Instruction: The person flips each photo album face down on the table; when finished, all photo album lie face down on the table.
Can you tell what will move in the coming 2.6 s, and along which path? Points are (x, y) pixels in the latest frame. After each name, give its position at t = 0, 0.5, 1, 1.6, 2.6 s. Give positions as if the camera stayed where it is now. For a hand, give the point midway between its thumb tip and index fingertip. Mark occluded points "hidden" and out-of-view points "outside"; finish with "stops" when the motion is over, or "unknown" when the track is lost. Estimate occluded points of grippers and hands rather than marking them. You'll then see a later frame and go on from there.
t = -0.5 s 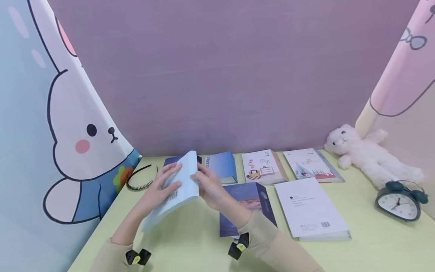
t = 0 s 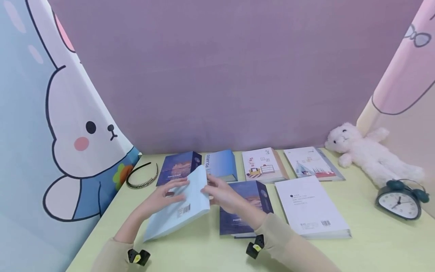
light blue photo album: (178, 206) (178, 213) (177, 215) (177, 214) (177, 209)
left hand: (185, 189) (174, 198) (166, 202) (164, 205) (164, 200)
right hand: (198, 182) (203, 196) (204, 199) (204, 208) (205, 213)

